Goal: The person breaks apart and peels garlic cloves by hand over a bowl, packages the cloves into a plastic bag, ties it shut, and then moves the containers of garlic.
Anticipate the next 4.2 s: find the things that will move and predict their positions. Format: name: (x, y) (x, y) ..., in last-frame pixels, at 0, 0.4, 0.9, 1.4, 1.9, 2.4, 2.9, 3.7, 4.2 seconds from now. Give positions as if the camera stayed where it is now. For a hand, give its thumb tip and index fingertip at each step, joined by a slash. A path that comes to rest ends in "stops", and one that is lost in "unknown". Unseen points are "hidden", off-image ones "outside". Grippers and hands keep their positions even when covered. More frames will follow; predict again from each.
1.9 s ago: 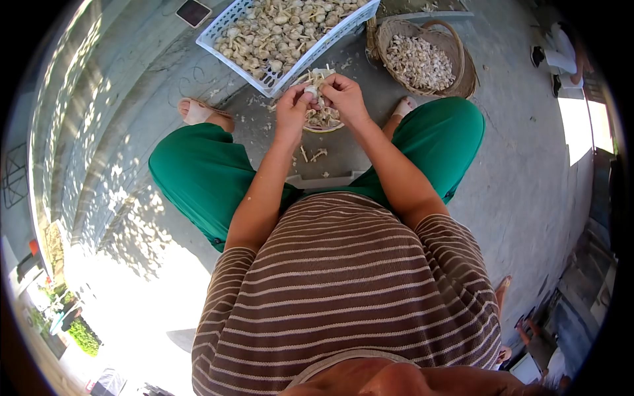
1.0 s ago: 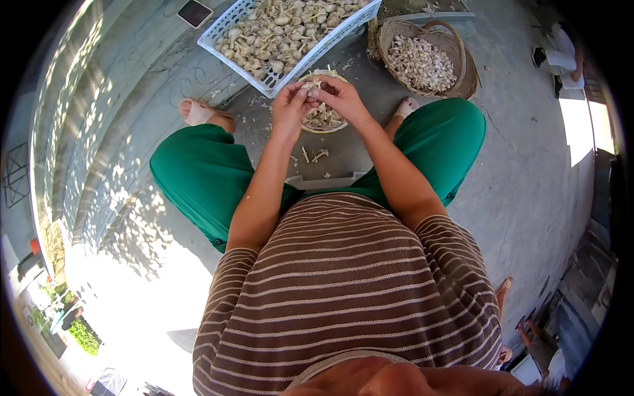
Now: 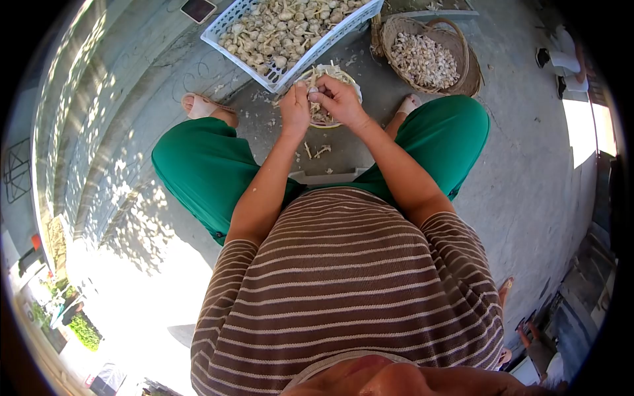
garlic bulb: (312, 91) (311, 86) (314, 81) (320, 86) (318, 85) (315, 78) (317, 84) stops
left hand: (301, 82)/(308, 94) (301, 79)/(310, 82) (319, 85)/(314, 78) (319, 90)/(326, 78) (313, 81)/(318, 75) (312, 79)/(313, 75) (310, 79)/(314, 83) (315, 85)/(327, 83) (309, 82)/(316, 79)
right hand: (313, 97)/(319, 92) (318, 91)/(315, 87) (325, 82)/(315, 80) (326, 87)/(319, 85) (322, 85)/(318, 83) (321, 78)/(318, 74) (323, 79)/(314, 78) (326, 82)/(316, 82) (323, 83)/(319, 91)

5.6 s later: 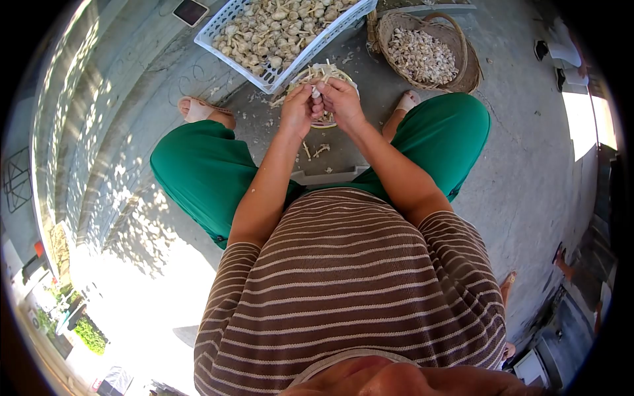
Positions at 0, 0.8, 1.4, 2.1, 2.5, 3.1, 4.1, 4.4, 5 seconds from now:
garlic bulb: (315, 93) (311, 88) (312, 90) (314, 90) (307, 95) (303, 93) (334, 95) (387, 60) hidden
clear plastic bag of garlic peels: (322, 109) (322, 109) (322, 109) (322, 109) (322, 109) (322, 109) (322, 109) (322, 109) (306, 80)
left hand: (308, 83)/(319, 81) (304, 85)/(305, 83) (301, 83)/(304, 82) (314, 87)/(313, 89) (303, 89)/(304, 80) (301, 88)/(299, 74) (323, 77)/(325, 72) (308, 87)/(306, 81) (279, 106)/(281, 105)
right hand: (319, 84)/(314, 86) (323, 82)/(318, 78) (318, 86)/(315, 89) (324, 85)/(324, 86) (332, 78)/(324, 75) (337, 75)/(331, 68) (344, 85)/(329, 82) (410, 56)/(389, 43) (305, 89)/(310, 68)

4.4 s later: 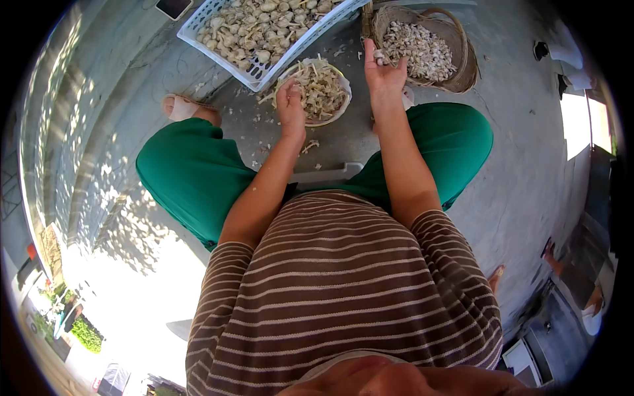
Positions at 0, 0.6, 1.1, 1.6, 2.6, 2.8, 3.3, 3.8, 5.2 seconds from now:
clear plastic bag of garlic peels: (317, 92) (299, 85) (297, 88) (295, 85) (302, 90) (300, 89) (301, 95) (300, 98) (304, 96)
left hand: (298, 87)/(296, 80) (267, 103)/(269, 102) (274, 97)/(276, 94) (294, 102)/(287, 92) (276, 96)/(275, 97) (275, 95)/(273, 97) (276, 96)/(276, 98) (278, 99)/(276, 104) (301, 104)/(298, 105)
right hand: (408, 56)/(387, 40) (294, 86)/(301, 64) (304, 101)/(292, 81) (303, 104)/(295, 83) (347, 89)/(354, 93) (341, 83)/(349, 88) (335, 83)/(338, 81) (334, 84)/(337, 82) (297, 113)/(294, 101)

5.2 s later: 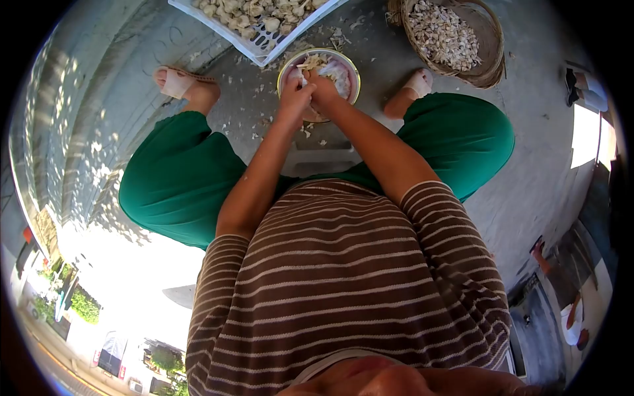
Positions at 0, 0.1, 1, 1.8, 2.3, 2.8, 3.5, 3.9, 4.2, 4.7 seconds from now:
clear plastic bag of garlic peels: (322, 81) (320, 80) (316, 97) (325, 126) (342, 120) (294, 75) (250, 9) (240, 8) (241, 14) (241, 18)
left hand: (314, 86)/(311, 87) (313, 86)/(311, 87) (307, 84)/(311, 80) (334, 80)/(343, 66) (361, 75)/(363, 66) (272, 1)/outside outside outside outside outside
right hand: (307, 91)/(305, 78) (305, 91)/(305, 76) (332, 89)/(319, 71) (334, 79)/(325, 43) (370, 67)/(362, 20) (294, 8)/outside outside outside outside (246, 23)/(238, 17)

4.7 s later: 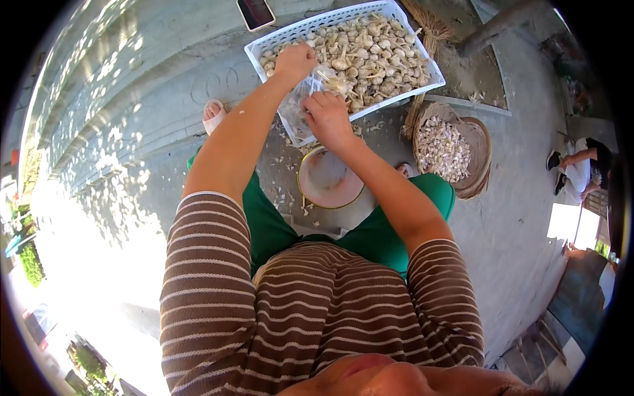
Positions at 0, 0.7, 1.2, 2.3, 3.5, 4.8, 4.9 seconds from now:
clear plastic bag of garlic peels: (305, 106) (310, 103) (315, 106) (313, 104) (317, 109) stops
left hand: (311, 59)/(308, 59) (330, 66)/(336, 62) (328, 65)/(324, 52) (323, 66)/(325, 61) (316, 80)/(325, 70) (317, 67)/(315, 68) (318, 67)/(317, 63)
right hand: (310, 115)/(307, 108) (326, 107)/(339, 93) (318, 113)/(324, 102) (336, 86)/(332, 67) (335, 84)/(333, 84) (319, 125)/(315, 118) (318, 117)/(315, 108)

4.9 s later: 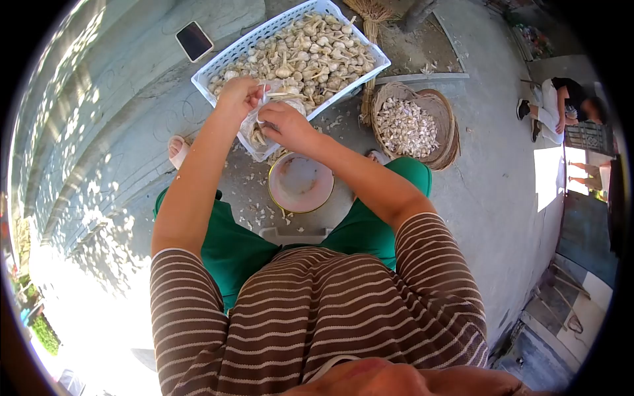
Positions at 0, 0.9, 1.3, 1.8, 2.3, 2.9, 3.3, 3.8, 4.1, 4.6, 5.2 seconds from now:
clear plastic bag of garlic peels: (267, 124) (341, 89) (404, 70) (397, 57) stops
small yellow-rimmed bucket: (300, 182) (300, 182) (300, 182) (300, 182) (300, 182) (300, 182) (300, 182) (300, 182) (300, 182) (300, 182) (313, 191)
left hand: (257, 82)/(256, 79) (374, 98)/(384, 70) (339, 116)/(343, 104) (319, 131)/(326, 116) (303, 145)/(308, 129) (252, 122)/(242, 102) (245, 109)/(235, 95) (267, 85)/(258, 80) (249, 96)/(247, 90) (254, 116)/(251, 107) (263, 174)/(262, 168)
right hand: (266, 129)/(262, 122) (369, 78)/(376, 70) (434, 43)/(438, 42) (407, 53)/(411, 52) (404, 45)/(409, 39) (291, 70)/(302, 51) (270, 107)/(260, 84) (289, 58)/(295, 46) (251, 85)/(251, 75) (305, 104)/(300, 88) (342, 178)/(344, 172)

